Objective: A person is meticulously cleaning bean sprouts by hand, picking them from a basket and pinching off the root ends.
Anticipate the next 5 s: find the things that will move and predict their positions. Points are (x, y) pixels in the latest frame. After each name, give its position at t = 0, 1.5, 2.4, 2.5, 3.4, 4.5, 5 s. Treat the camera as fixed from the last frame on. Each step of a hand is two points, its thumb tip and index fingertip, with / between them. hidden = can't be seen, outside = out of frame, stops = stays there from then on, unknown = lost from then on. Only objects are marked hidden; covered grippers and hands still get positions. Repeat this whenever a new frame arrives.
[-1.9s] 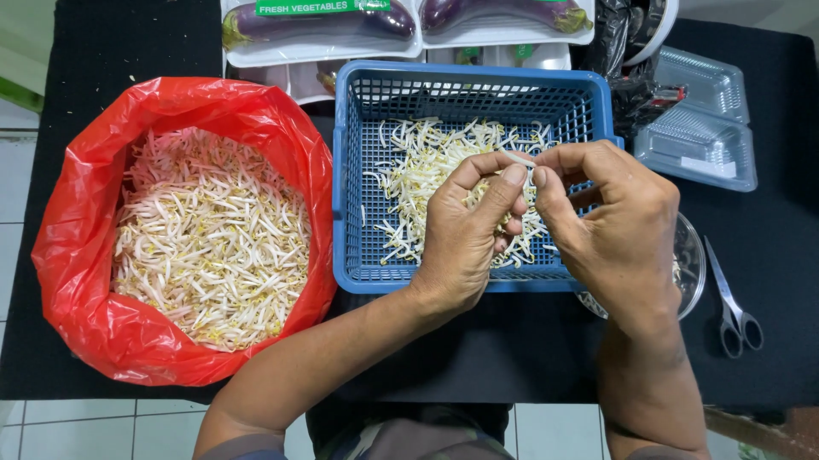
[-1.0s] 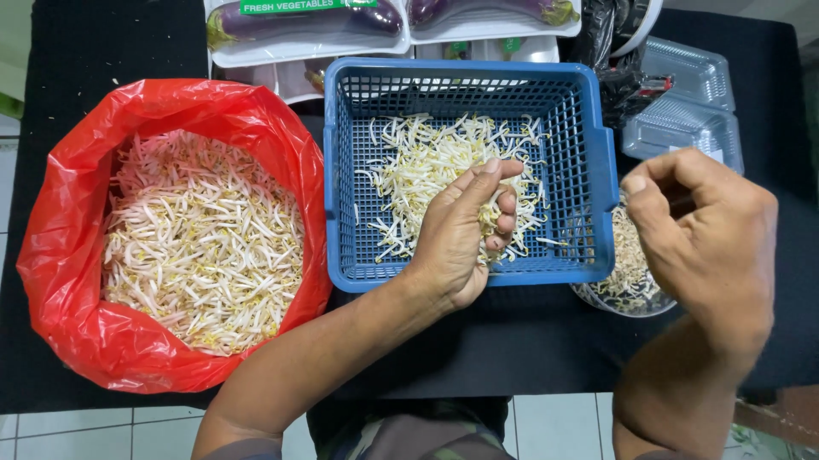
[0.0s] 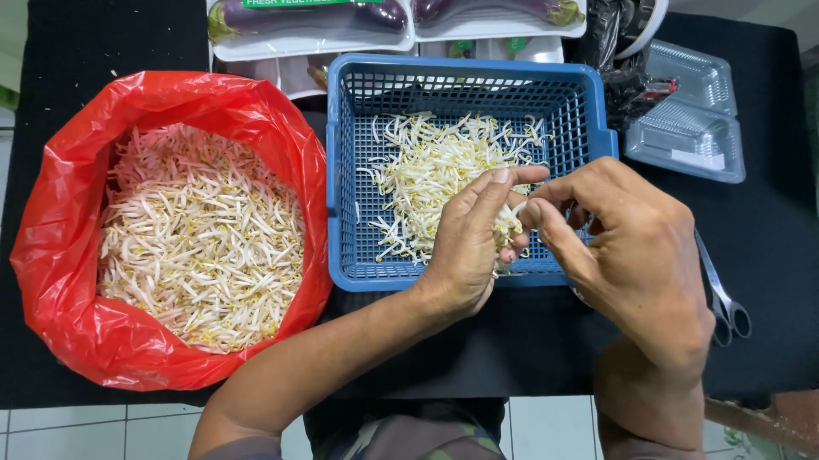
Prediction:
handful of bean sprouts: (505, 225) (488, 205) (495, 231) (500, 234) (505, 232) (504, 235) (486, 201)
left hand: (507, 171)/(544, 172) (510, 169)/(521, 169) (495, 167)/(547, 170) (507, 175)/(551, 176) (515, 180)/(543, 191) (521, 185)/(544, 196) (531, 179)/(533, 172)
right hand: (533, 201)/(542, 207) (525, 168)/(536, 178) (673, 258)/(665, 240) (644, 250)/(642, 234) (552, 184)/(558, 201) (562, 185)/(566, 184) (537, 170)/(545, 183)

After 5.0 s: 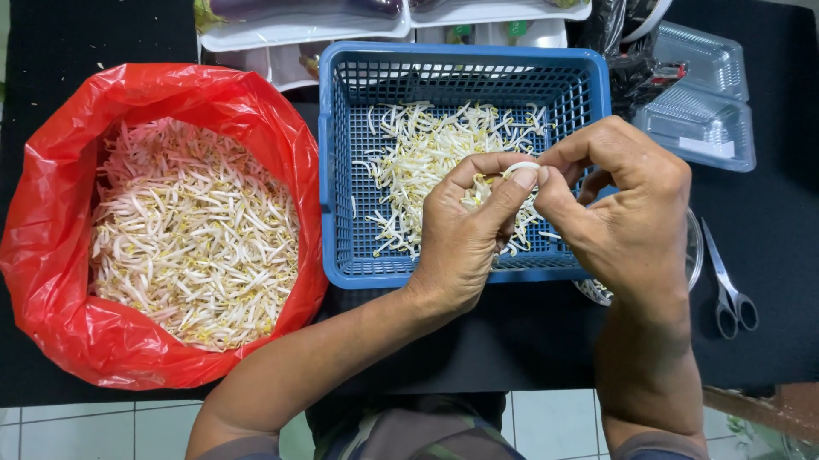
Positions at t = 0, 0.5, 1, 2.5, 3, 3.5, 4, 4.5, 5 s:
handful of bean sprouts: (484, 197) (487, 219) (490, 223) (486, 177) (498, 188) (503, 205) (512, 194) (501, 208) (500, 195)
left hand: (530, 174)/(532, 166) (482, 152)/(532, 171) (487, 158)/(538, 170) (474, 117)/(514, 119) (525, 140)/(531, 133) (515, 144)/(550, 158) (553, 170)/(555, 182) (505, 138)/(543, 178) (465, 128)/(539, 139)
right hand: (536, 164)/(545, 177) (643, 155)/(621, 179) (666, 251)/(649, 240) (514, 125)/(513, 132) (549, 113)/(553, 135) (562, 135)/(565, 146) (565, 164)/(569, 177) (655, 210)/(647, 224) (576, 248)/(588, 232)

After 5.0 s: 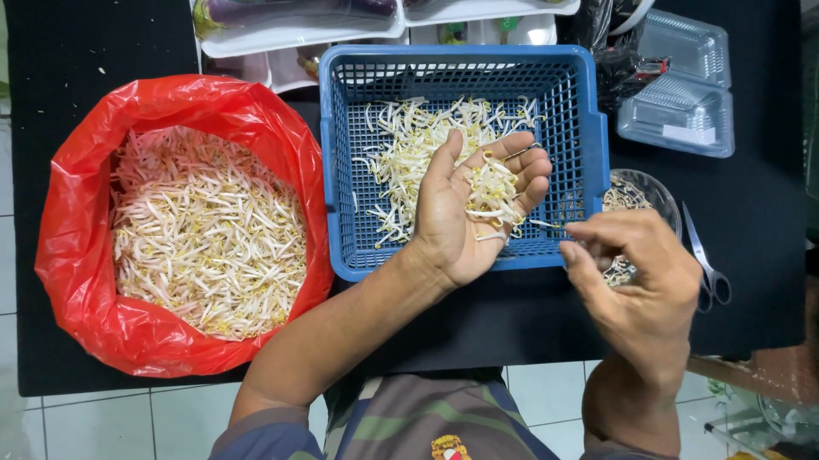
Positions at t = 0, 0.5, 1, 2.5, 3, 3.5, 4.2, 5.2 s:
handful of bean sprouts: (493, 192) (478, 173) (481, 170) (474, 169) (480, 186) (492, 190) (492, 195) (494, 188)
left hand: (459, 129)/(529, 139) (427, 115)/(506, 118) (523, 151)/(527, 136) (509, 140)/(512, 139) (460, 131)/(516, 137) (460, 128)/(532, 136) (473, 139)/(526, 140) (542, 165)/(544, 162)
right hand: (562, 242)/(572, 228) (477, 222)/(480, 211) (534, 133)/(547, 115) (523, 137)/(525, 140) (666, 201)/(664, 223) (532, 242)/(540, 219) (539, 183)/(536, 196) (554, 159)/(554, 175)

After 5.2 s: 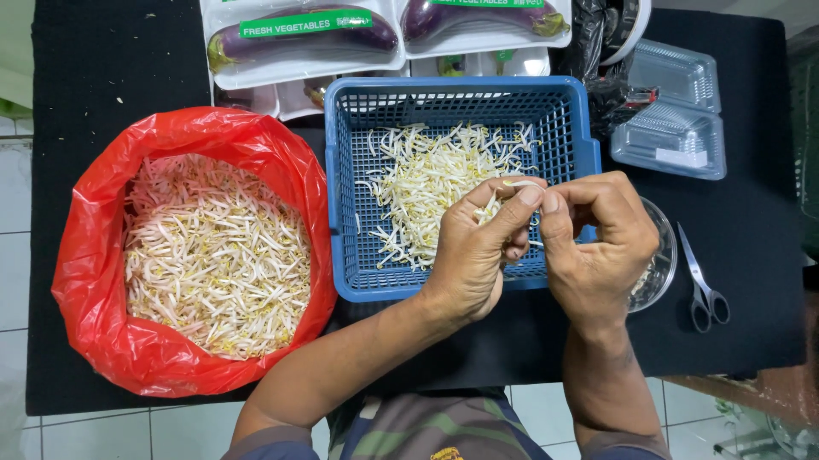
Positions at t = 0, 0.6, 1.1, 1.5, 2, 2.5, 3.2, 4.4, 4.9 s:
handful of bean sprouts: (491, 213) (494, 236) (490, 220) (498, 222) (498, 223) (500, 230) (502, 227) (495, 231) (492, 223)
left hand: (537, 192)/(539, 189) (513, 179)/(521, 183) (473, 165)/(529, 167) (489, 172)/(541, 168) (490, 170)/(540, 167) (503, 179)/(533, 176) (530, 192)/(531, 184) (492, 179)/(532, 175) (535, 196)/(534, 189)
right hand: (548, 187)/(548, 203) (609, 200)/(598, 216) (629, 244)/(625, 237) (543, 222)/(540, 206) (546, 203)/(546, 185) (535, 198)/(540, 194) (569, 182)/(545, 189) (541, 201)/(543, 208) (540, 199)/(545, 205)

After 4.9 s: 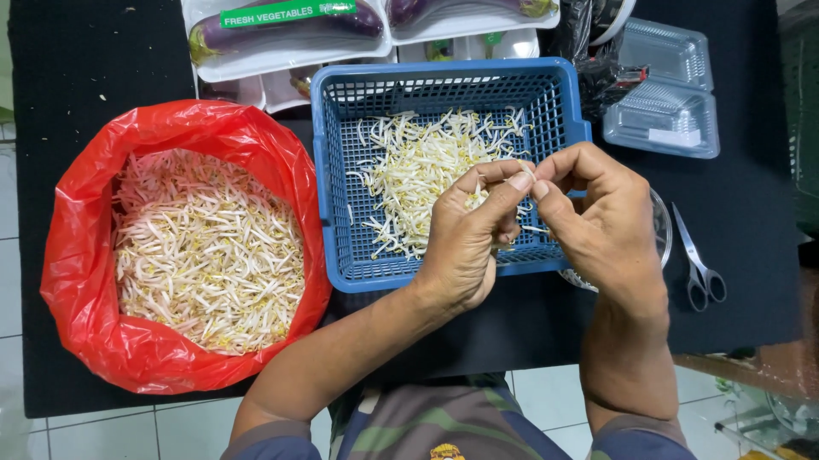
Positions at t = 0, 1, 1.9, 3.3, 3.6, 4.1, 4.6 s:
handful of bean sprouts: (484, 208) (498, 218) (504, 228) (485, 215) (486, 208) (497, 219) (498, 229)
left hand: (526, 178)/(525, 172) (468, 148)/(552, 158) (503, 174)/(543, 181) (481, 153)/(520, 173) (471, 148)/(532, 148) (499, 170)/(542, 155) (524, 180)/(536, 180)
right hand: (531, 181)/(537, 188) (657, 209)/(650, 206) (543, 202)/(539, 196) (575, 185)/(571, 198) (650, 236)/(655, 202) (516, 203)/(520, 188) (555, 176)/(563, 186)

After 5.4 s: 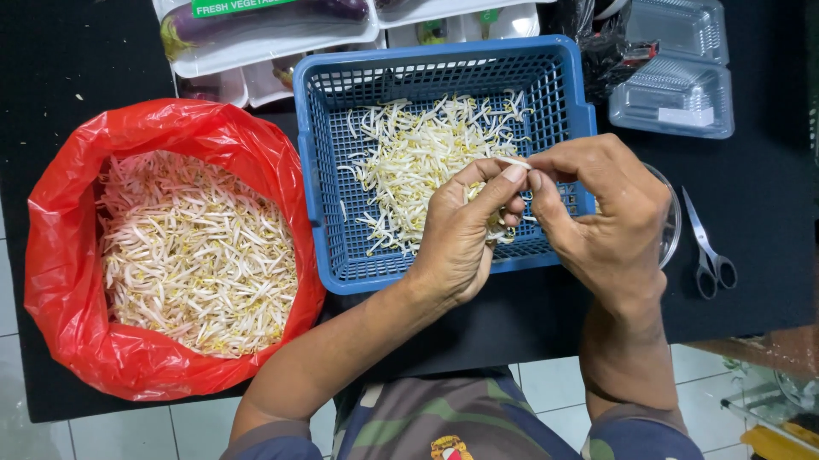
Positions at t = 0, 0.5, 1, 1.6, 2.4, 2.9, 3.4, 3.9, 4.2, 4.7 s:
handful of bean sprouts: (494, 217) (493, 220) (479, 203) stops
left hand: (519, 172)/(522, 169) (505, 160)/(524, 168) (460, 144)/(516, 142) (470, 150)/(529, 147) (481, 157)/(531, 160) (478, 155)/(526, 158) (482, 162)/(529, 162) (478, 161)/(525, 161) stops
right hand: (533, 167)/(532, 165) (572, 175)/(573, 185) (659, 213)/(655, 203) (500, 218)/(505, 204) (506, 247)/(508, 223) (502, 240)/(513, 222) (496, 234)/(507, 216) (504, 202)/(511, 167) (493, 214)/(494, 196) (494, 217)/(499, 206)

